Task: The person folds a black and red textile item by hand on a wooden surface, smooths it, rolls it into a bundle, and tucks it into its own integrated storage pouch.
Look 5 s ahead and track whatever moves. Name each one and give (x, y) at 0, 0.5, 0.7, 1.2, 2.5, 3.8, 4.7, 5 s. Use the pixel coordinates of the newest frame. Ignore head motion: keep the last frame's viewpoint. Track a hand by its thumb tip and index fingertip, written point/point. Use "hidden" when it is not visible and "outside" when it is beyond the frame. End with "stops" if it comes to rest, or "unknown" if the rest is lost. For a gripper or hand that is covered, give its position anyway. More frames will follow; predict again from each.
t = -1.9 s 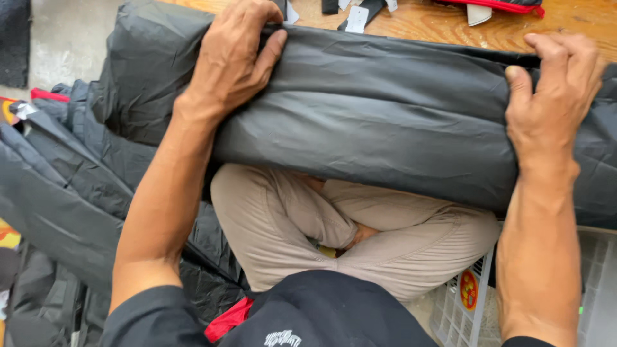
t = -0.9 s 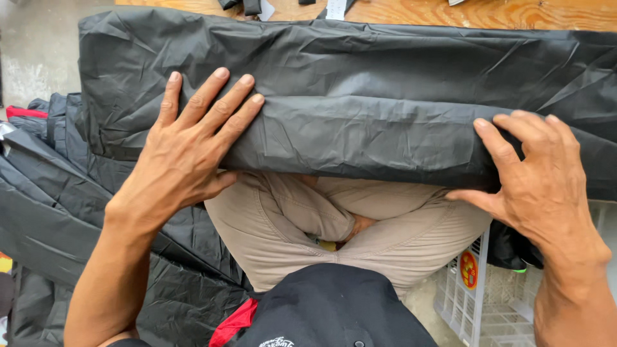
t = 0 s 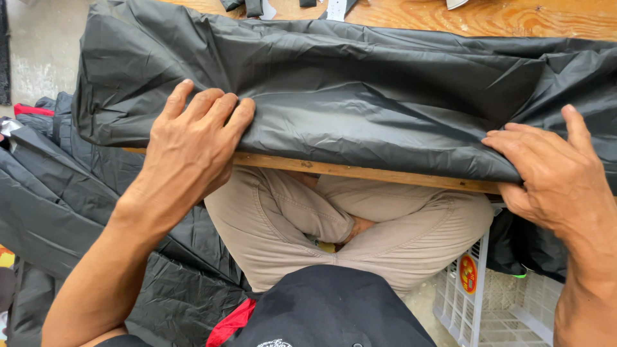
black and red rain garment: (362, 99) (366, 93) (369, 82) (362, 80) (314, 102) (344, 86) (362, 91) (364, 92)
left hand: (220, 134)/(244, 111) (208, 93)/(219, 83) (215, 72)/(245, 66) (216, 68)/(235, 69) (105, 70)/(86, 82) (303, 46)/(291, 45) (303, 50)/(296, 47) (303, 50)/(297, 47)
right hand: (514, 174)/(491, 147) (525, 149)/(511, 116) (536, 113)/(527, 92) (509, 103)/(522, 78) (509, 84)/(517, 105) (406, 84)/(414, 49) (407, 92)/(415, 55) (406, 93)/(415, 55)

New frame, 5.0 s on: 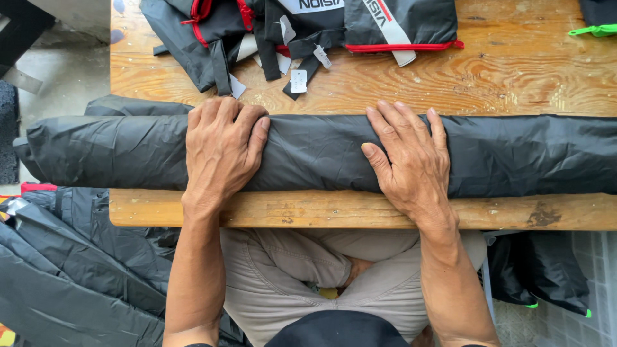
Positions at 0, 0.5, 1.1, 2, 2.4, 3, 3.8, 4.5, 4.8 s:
right hand: (366, 151)/(370, 116) (367, 151)/(370, 116) (367, 152)/(370, 116) (363, 152)/(369, 116) (363, 153)/(369, 115) (364, 153)/(368, 117) (362, 154)/(368, 116) (374, 151)/(376, 114) (499, 136)/(513, 103)

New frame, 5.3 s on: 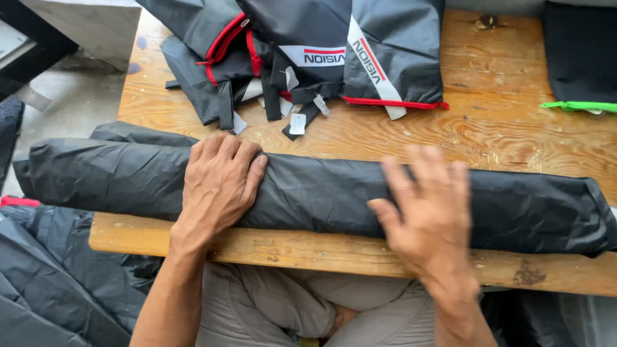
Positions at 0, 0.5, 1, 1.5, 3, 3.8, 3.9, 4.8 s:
black and red rain garment: (318, 195) (321, 196) (323, 198) (330, 200) (325, 207) stops
left hand: (265, 163)/(255, 160) (127, 147)/(120, 153) (130, 146)/(124, 149) (182, 164)/(167, 180) (292, 198)/(293, 160) stops
right hand: (373, 208)/(389, 167) (374, 205)/(377, 168) (375, 208)/(377, 171) (374, 207)/(377, 172) (374, 207)/(371, 176) stops

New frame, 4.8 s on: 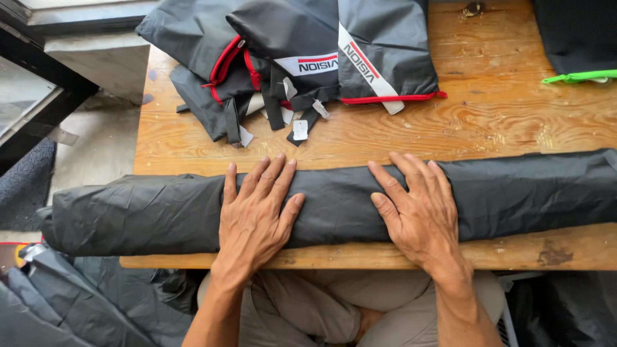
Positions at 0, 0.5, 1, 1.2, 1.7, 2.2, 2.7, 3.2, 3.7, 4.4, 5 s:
black and red rain garment: (334, 206) (333, 205) (333, 205) (335, 205) (324, 205) (325, 205) (328, 209) (332, 208) (328, 205) (326, 203) (274, 191)
left hand: (301, 201)/(294, 166) (303, 200)/(296, 167) (302, 200)/(295, 167) (302, 200)/(297, 167) (302, 201)/(295, 168) (300, 201)/(295, 167) (158, 196)/(150, 169) (356, 225)/(348, 173) (372, 206)/(373, 169) (369, 209)/(371, 171) (363, 232)/(365, 199)
right hand: (376, 202)/(373, 171) (377, 201)/(374, 170) (377, 201)/(374, 170) (384, 201)/(381, 167) (496, 171)/(521, 143) (457, 186)/(470, 154) (522, 184)/(534, 156) (516, 185)/(532, 156) (508, 234)/(553, 230) (462, 199)/(515, 189) (381, 215)/(374, 186)

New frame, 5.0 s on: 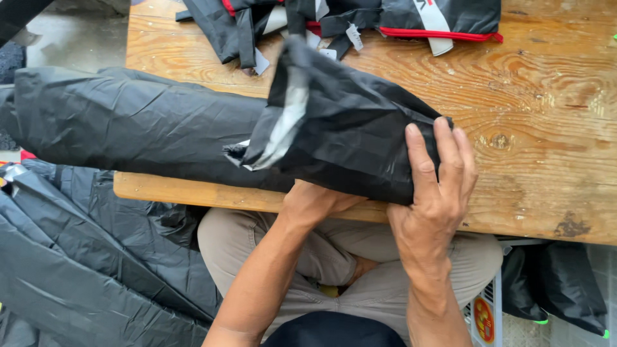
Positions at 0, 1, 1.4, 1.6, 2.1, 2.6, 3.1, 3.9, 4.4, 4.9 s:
black and red rain garment: (289, 130) (268, 149) (268, 150) (268, 148) (272, 144) (266, 134) (369, 110) (436, 119) (425, 123) (392, 146)
left hand: (377, 185)/(386, 151) (315, 150)/(312, 120) (316, 145)/(313, 118) (307, 140)/(304, 108) (257, 174)/(173, 170) (258, 177)/(146, 184) (321, 161)/(329, 65) (364, 178)/(364, 59) (376, 179)/(369, 73) (392, 144)/(380, 90)
right hand: (414, 169)/(413, 135) (445, 188)/(417, 150) (343, 174)/(361, 118) (314, 160)/(314, 121) (306, 158)/(316, 120) (320, 160)/(307, 130) (325, 174)/(327, 144) (364, 198)/(367, 178) (390, 185)/(384, 185) (453, 127)/(452, 94)

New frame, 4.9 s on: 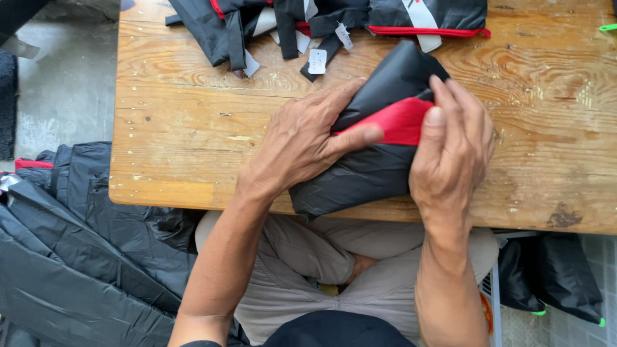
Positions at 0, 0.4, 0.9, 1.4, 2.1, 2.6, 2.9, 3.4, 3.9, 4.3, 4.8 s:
black and red rain garment: (381, 140) (378, 144) (372, 156) (378, 156) (385, 158) (445, 177) (405, 178) (361, 160) (367, 152) (371, 156) (380, 149)
left hand: (379, 137)/(367, 85) (436, 144)/(388, 82) (419, 118)/(387, 133) (416, 123)/(409, 103) (427, 131)/(410, 96) (402, 189)/(427, 124) (350, 193)/(388, 171) (363, 206)/(362, 149) (355, 162)/(320, 124) (384, 111)/(358, 62) (370, 101)/(362, 109)
right hand: (439, 119)/(438, 86) (437, 129)/(459, 105) (458, 119)/(441, 104) (447, 136)/(465, 109) (467, 117)/(479, 130) (383, 263)/(441, 243) (333, 267)/(385, 224) (369, 133)/(397, 151) (345, 93)/(374, 118) (356, 90)/(367, 99) (399, 86)/(387, 98)

